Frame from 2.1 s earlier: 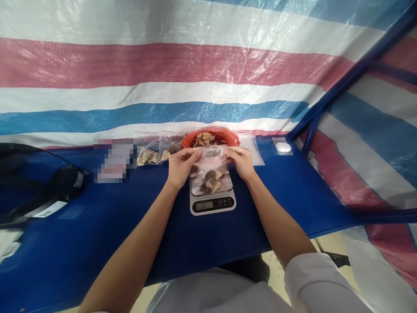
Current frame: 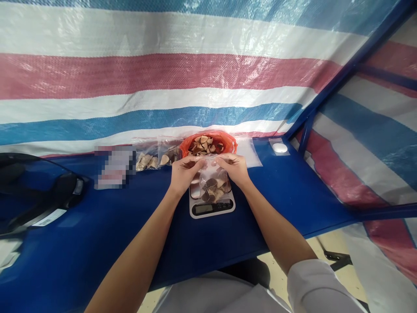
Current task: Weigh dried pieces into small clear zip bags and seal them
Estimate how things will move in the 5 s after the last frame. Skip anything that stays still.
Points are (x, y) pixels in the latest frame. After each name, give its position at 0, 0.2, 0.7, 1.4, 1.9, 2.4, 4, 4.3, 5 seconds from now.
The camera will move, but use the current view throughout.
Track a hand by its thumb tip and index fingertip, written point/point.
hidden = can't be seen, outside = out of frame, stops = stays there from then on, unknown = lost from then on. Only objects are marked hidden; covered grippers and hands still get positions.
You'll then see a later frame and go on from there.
clear zip bag filled with dried pieces: (212, 181) (212, 182) (210, 183) (211, 185) (212, 185) (215, 183) (137, 142) (135, 145) (146, 152)
left hand: (208, 161)/(204, 163) (209, 161)/(206, 162) (209, 162)/(206, 162) (209, 163)/(207, 163) (210, 161)/(206, 162) (207, 162)/(205, 164) (137, 152)/(139, 143) (144, 155)/(146, 147) (148, 154)/(151, 146)
right hand: (214, 158)/(213, 160) (214, 160)/(213, 160) (213, 161)/(212, 165) (214, 163)/(212, 166) (213, 161)/(214, 164) (214, 160)/(213, 164) (148, 142)/(144, 141) unknown

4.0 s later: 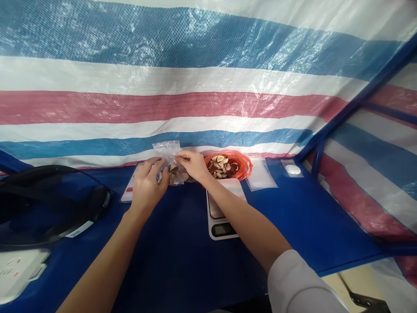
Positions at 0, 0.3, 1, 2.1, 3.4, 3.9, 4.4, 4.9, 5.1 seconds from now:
clear zip bag filled with dried pieces: (167, 159) (164, 162) (171, 168) stops
small clear zip bag: hidden hidden hidden (263, 173) (259, 171) (258, 177) (266, 188) (241, 190) (237, 189)
left hand: (167, 168)/(168, 161) (170, 171)/(171, 163) (173, 170)/(175, 163) (201, 199)/(200, 186) (204, 198)/(203, 186) (202, 196)/(201, 188) (226, 187)/(224, 183) (237, 183)/(240, 172) (229, 176)/(229, 176)

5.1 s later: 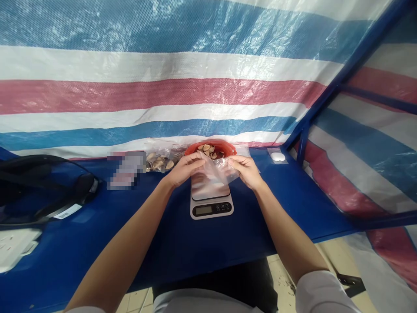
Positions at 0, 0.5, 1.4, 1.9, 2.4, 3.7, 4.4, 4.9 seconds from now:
small clear zip bag: (214, 173) (207, 175) (205, 177) (198, 174) (195, 175) (198, 175) (202, 172) (205, 170)
left hand: (207, 161)/(209, 162) (200, 160)/(200, 162) (194, 159)/(193, 163) (198, 153)/(194, 165) (202, 155)/(200, 163) (206, 160)/(203, 169) (199, 159)/(195, 166) (198, 159)/(196, 164)
right hand: (227, 161)/(222, 162) (208, 152)/(204, 149) (205, 157)/(203, 158) (205, 155)/(202, 158) (199, 159)/(202, 165) (204, 162)/(206, 165) (210, 157)/(211, 161) (209, 157)/(211, 162)

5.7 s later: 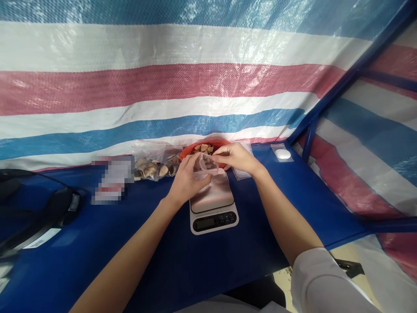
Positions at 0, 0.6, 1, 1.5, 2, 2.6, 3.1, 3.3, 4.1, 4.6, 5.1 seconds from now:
small clear zip bag: (204, 171) (202, 173) (203, 173) (205, 171) (201, 170) (199, 174) (195, 166) (189, 160) (191, 160) stops
left hand: (209, 174)/(204, 152) (210, 175)/(204, 153) (210, 176)/(205, 154) (216, 176)/(203, 148) (211, 171)/(203, 152) (213, 173)/(206, 153) (207, 167)/(199, 149) (202, 157)/(191, 145) (202, 160)/(195, 146) stops
right hand: (210, 159)/(212, 162) (203, 168)/(209, 172) (210, 165)/(210, 173) (202, 163)/(199, 162) (205, 158)/(202, 156) (205, 163)/(210, 168) (218, 156)/(214, 157) (224, 150)/(219, 148) (219, 156)/(216, 154) (220, 158)/(215, 157) (218, 156)/(214, 158)

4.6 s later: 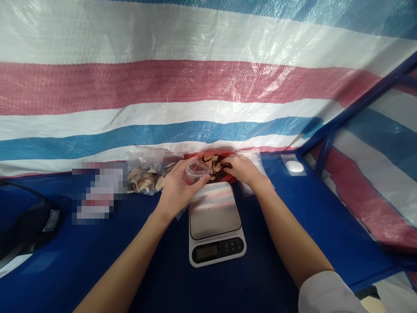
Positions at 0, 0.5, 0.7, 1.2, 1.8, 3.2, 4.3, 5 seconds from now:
small clear zip bag: (194, 176) (195, 176) (196, 176) (202, 180) (201, 180) (200, 179) (195, 178) (199, 180)
left hand: (209, 176)/(201, 157) (210, 176)/(202, 158) (211, 178)/(204, 159) (218, 185)/(215, 167) (217, 183)/(210, 161) (217, 184)/(207, 159) (211, 179)/(200, 156) (215, 184)/(206, 159)
right hand: (225, 168)/(220, 166) (223, 167)/(218, 168) (221, 165)/(216, 166) (207, 171)/(204, 171) (207, 173)/(201, 169) (210, 174)/(203, 170) unknown

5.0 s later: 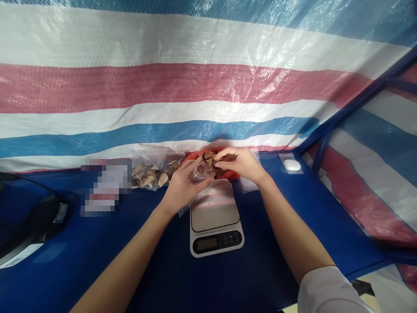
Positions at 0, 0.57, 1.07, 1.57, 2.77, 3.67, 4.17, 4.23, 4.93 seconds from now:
small clear zip bag: (200, 176) (198, 178) (198, 177) (190, 177) (183, 177) (187, 177) (192, 176) stops
left hand: (214, 179)/(207, 156) (215, 180)/(210, 159) (215, 180)/(209, 162) (206, 172)/(198, 155) (199, 169)/(193, 155) (203, 172)/(198, 156) (209, 177)/(203, 157) stops
right hand: (216, 164)/(213, 162) (205, 173)/(197, 172) (203, 173)/(199, 171) (215, 169)/(214, 172) (212, 172)/(209, 164) (213, 165)/(213, 170) (208, 163)/(204, 163) (206, 166)/(202, 166) (208, 167)/(202, 167)

